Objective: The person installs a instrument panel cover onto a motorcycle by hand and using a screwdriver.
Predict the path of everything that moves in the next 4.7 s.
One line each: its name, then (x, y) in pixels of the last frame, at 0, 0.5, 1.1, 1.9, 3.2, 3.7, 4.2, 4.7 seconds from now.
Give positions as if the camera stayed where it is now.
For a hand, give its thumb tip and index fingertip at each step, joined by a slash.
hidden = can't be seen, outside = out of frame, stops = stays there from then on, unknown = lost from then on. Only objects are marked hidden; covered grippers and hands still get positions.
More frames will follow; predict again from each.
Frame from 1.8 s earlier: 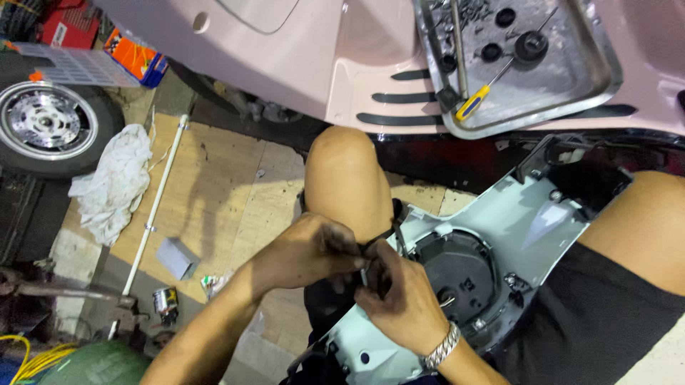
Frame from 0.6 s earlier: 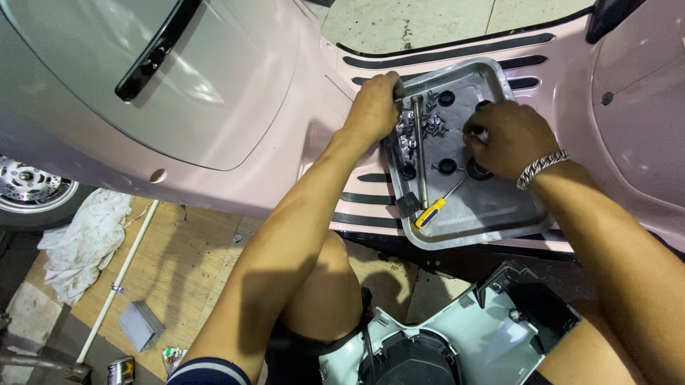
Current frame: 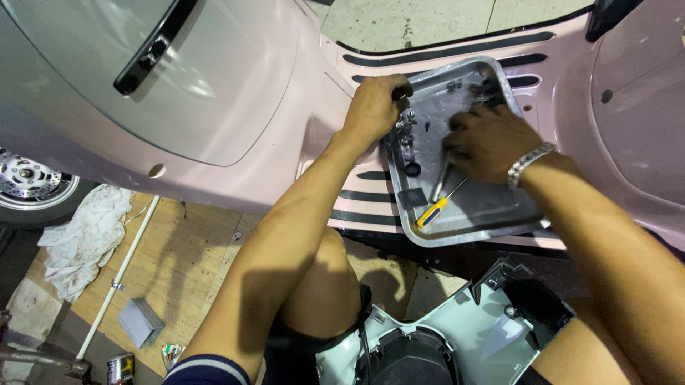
light blue handlebar cover with headlight: (433, 348) (433, 348) (399, 338) (406, 350) (396, 371) (476, 357) (513, 373) outside
metal socket wrench: (444, 171) (428, 159) (428, 159) (428, 159) (428, 159) (428, 159) (428, 159) hidden
small metal clip: hidden hidden (436, 286) (388, 271) hidden hidden hidden hidden
left hand: (401, 103)/(408, 89) (387, 118)/(387, 104) (431, 293)/(437, 272) (380, 281)/(386, 260) (377, 342)/(353, 330) (522, 330)/(504, 298) (516, 111)/(516, 64) outside/(637, 309)
right hand: (448, 167)/(445, 151) (522, 248)/(548, 215) (472, 352)/(508, 262) outside/(491, 274) outside/(473, 297) (533, 369)/(546, 319) (667, 351)/(638, 311) outside

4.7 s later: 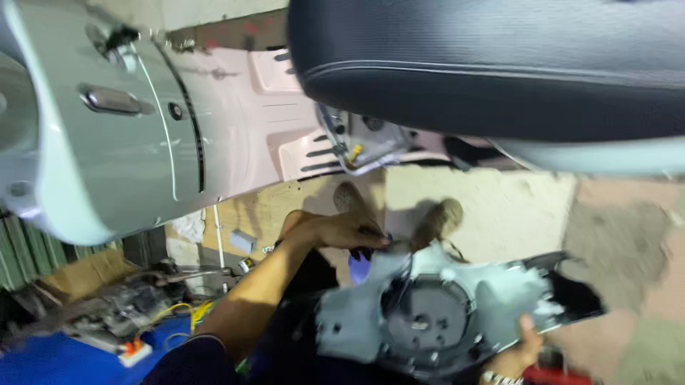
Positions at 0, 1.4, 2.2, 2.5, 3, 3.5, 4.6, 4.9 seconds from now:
light blue handlebar cover with headlight: (433, 315) outside outside outside outside outside outside (651, 354)
left hand: (385, 246)/(383, 243) outside outside outside outside outside outside outside
right hand: (523, 323)/(521, 299) outside outside outside outside outside outside outside

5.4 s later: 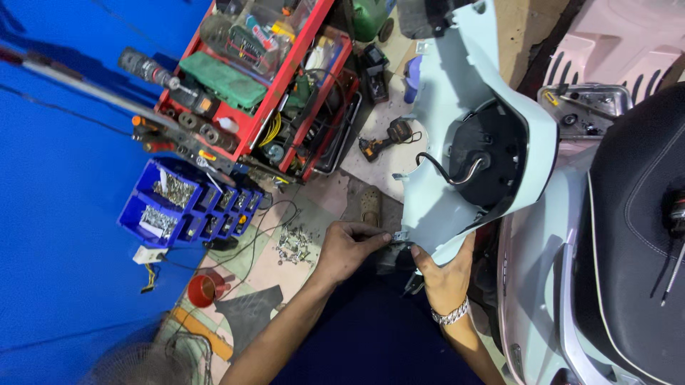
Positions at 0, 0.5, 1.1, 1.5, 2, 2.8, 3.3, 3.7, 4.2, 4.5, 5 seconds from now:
light blue handlebar cover with headlight: (476, 150) (448, 28) outside outside outside outside outside outside outside outside outside
small metal clip: (400, 235) (389, 120) outside hidden hidden hidden hidden hidden hidden hidden hidden
left hand: (388, 238)/(386, 234) (381, 122)/(381, 122) outside outside outside outside outside outside outside outside outside
right hand: (416, 248)/(450, 219) (410, 103)/(433, 83) outside outside outside outside outside outside outside outside outside

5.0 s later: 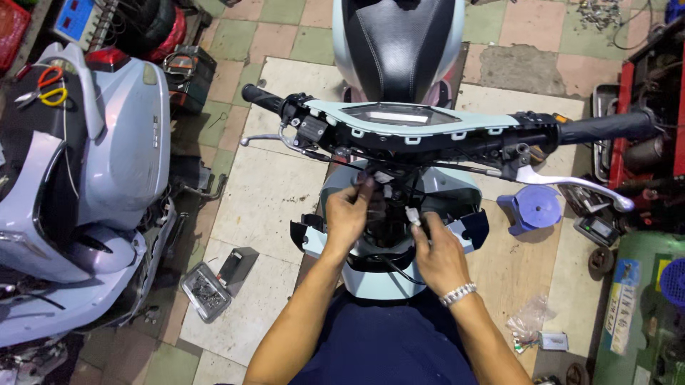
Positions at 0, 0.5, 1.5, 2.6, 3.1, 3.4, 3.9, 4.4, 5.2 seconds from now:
light blue handlebar cover with headlight: (387, 262) (387, 262) (387, 262) (387, 262) (388, 261) (389, 265) (386, 268) (395, 279) (394, 266)
left hand: (374, 183)/(380, 192) (387, 187)/(387, 184) (383, 195)/(380, 197) (383, 181)/(377, 175) (376, 220)/(370, 208) (406, 281)/(400, 264) (395, 284)/(389, 280) (395, 279)/(397, 259) (404, 234)/(408, 216)
right hand: (417, 226)/(425, 217) (403, 209)/(406, 218) (391, 207)/(395, 219) (421, 196)/(411, 214) (447, 247)/(439, 249) (435, 238)/(429, 244) (431, 273)/(425, 271) (456, 284)/(452, 284) (462, 257)/(450, 252)

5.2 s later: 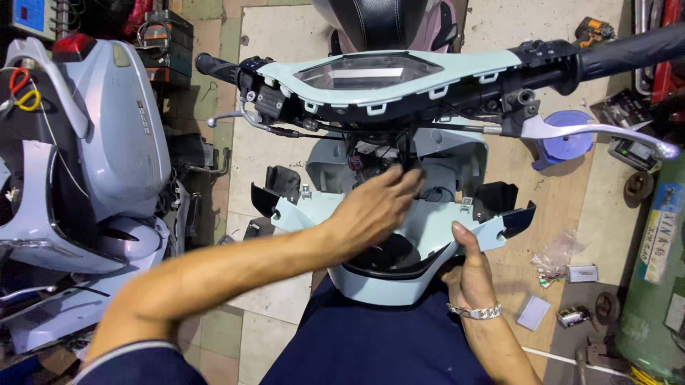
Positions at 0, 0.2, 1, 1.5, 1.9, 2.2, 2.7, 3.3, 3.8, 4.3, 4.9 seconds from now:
light blue handlebar cover with headlight: (387, 246) (392, 244) (392, 245) (380, 240) (378, 233) (376, 241) (367, 228) (363, 201) (364, 186) (367, 199) (394, 216)
left hand: (393, 212)/(397, 191) (352, 190)/(349, 180) (340, 198)/(343, 180) (262, 208)/(214, 187) (249, 208)/(252, 183) (239, 217)/(239, 192) (232, 193)/(263, 183) (232, 159)/(259, 141) (242, 149)/(268, 128) (247, 158)/(279, 137) (304, 220)/(331, 200)
right hand: (459, 229)/(450, 221) (466, 228)/(454, 218) (481, 225)/(463, 212) (483, 209)/(464, 199) (485, 195)/(465, 192) (490, 194)/(468, 189) (485, 191)/(461, 185) (469, 192)/(461, 183) (528, 182)/(505, 144) (555, 179)/(530, 138) (518, 167)/(490, 142)

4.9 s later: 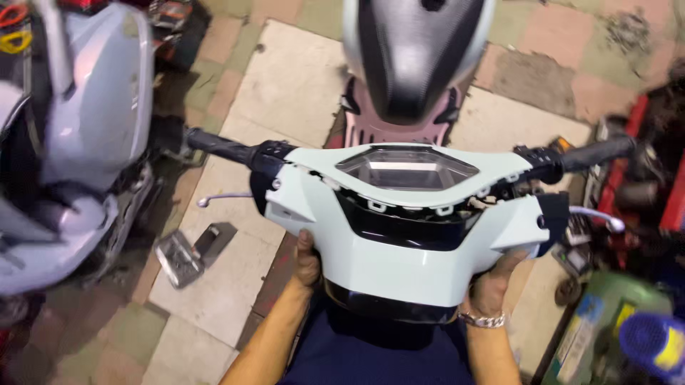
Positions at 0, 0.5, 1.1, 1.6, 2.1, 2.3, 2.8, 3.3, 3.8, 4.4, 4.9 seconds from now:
light blue handlebar cover with headlight: (401, 257) (417, 258) (417, 264) (406, 265) (394, 281) (392, 280) (392, 283) (372, 274) (356, 282) (343, 294) (343, 294)
left hand: (305, 236)/(333, 222) (316, 243)/(330, 223) (283, 244)/(280, 235) (291, 203)/(288, 172) (282, 169)/(279, 149) (285, 169)/(282, 156) (298, 175)/(283, 165) (298, 169)/(285, 173) (278, 193)/(265, 172) (322, 214)/(317, 204) (287, 183)/(283, 179)
right hand: (527, 243)/(501, 211) (517, 236)/(494, 205) (515, 238)/(497, 211) (526, 248)/(516, 218) (511, 270)/(518, 250) (510, 269)/(519, 251) (501, 267)/(512, 254) (492, 268)/(504, 258) (380, 232)/(389, 204) (330, 207)/(338, 174) (333, 207)/(342, 178)

